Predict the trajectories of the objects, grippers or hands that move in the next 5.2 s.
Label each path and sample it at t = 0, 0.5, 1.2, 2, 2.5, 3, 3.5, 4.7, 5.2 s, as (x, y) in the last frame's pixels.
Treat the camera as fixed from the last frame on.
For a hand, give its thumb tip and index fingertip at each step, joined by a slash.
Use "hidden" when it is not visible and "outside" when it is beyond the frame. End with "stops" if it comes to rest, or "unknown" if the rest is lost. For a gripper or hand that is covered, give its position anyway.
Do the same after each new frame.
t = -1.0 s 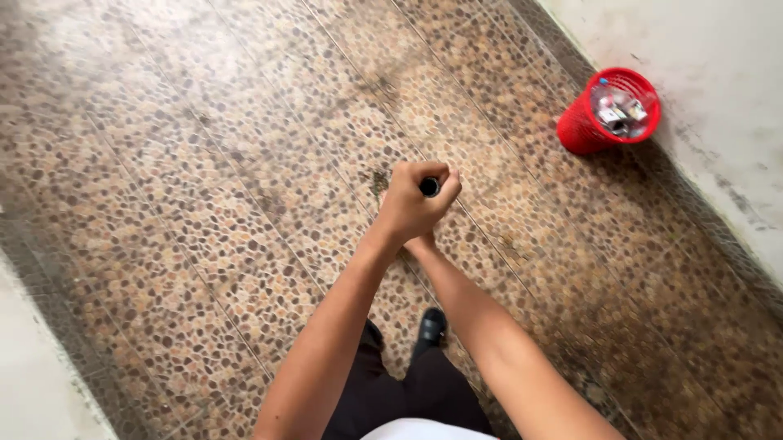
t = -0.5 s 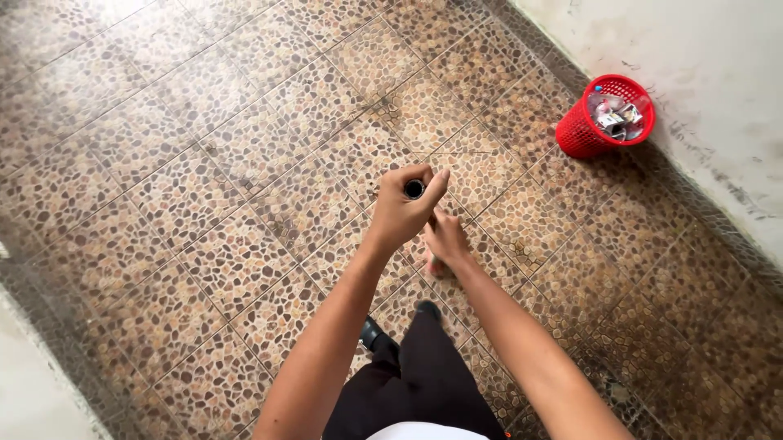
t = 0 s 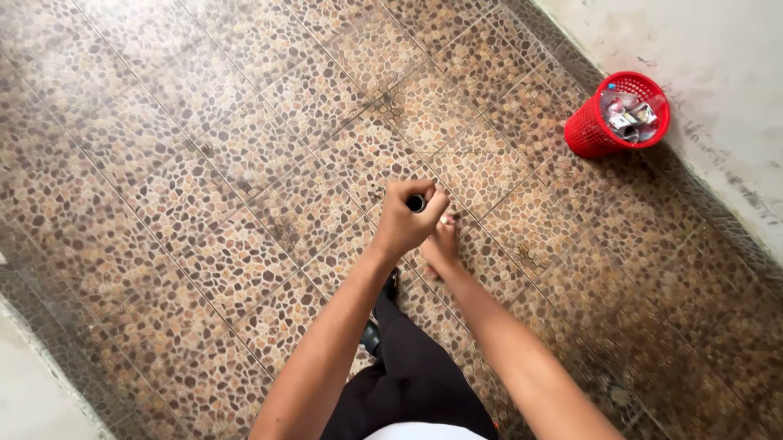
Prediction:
broom with black handle and pink head: (416, 203) (378, 149) (378, 176) (310, 165) (357, 187) (317, 174) (416, 230) outside outside
left hand: (441, 191)/(428, 214) (399, 124)/(391, 152) (398, 151)/(387, 174) (323, 132)/(311, 160) (368, 162)/(357, 185) (333, 159)/(323, 177) (447, 237)/(436, 240) outside outside
right hand: (420, 225)/(423, 222) (358, 170)/(364, 170) (405, 202)/(405, 193) (334, 191)/(337, 191) (358, 201)/(373, 188) (327, 191)/(332, 203) (429, 245)/(431, 237) (506, 435)/(499, 438) (504, 431)/(500, 429)

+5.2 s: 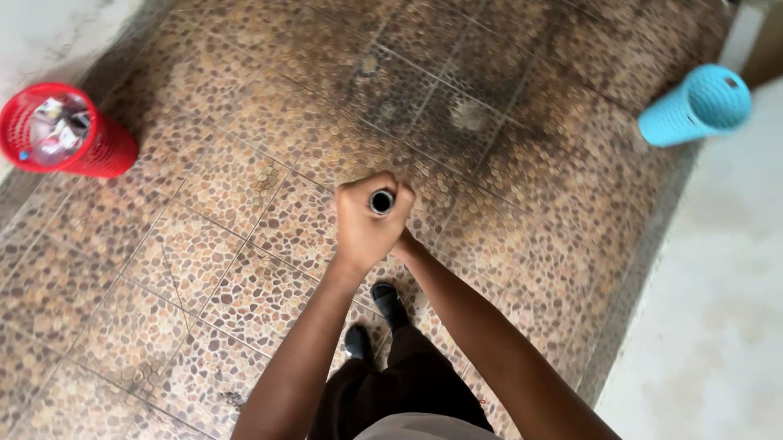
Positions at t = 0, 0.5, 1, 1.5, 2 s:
broom with black handle and pink head: (382, 202) (443, 199) (486, 232) (541, 304) (570, 338)
left hand: (408, 183)/(399, 207) (497, 184)/(474, 208) (549, 235)/(518, 247) (615, 329)/(582, 329) (639, 363)/(611, 367)
right hand: (364, 212)/(366, 214) (444, 202)/(448, 187) (493, 234)/(495, 233) (538, 298)/(549, 290) (557, 318)/(562, 310)

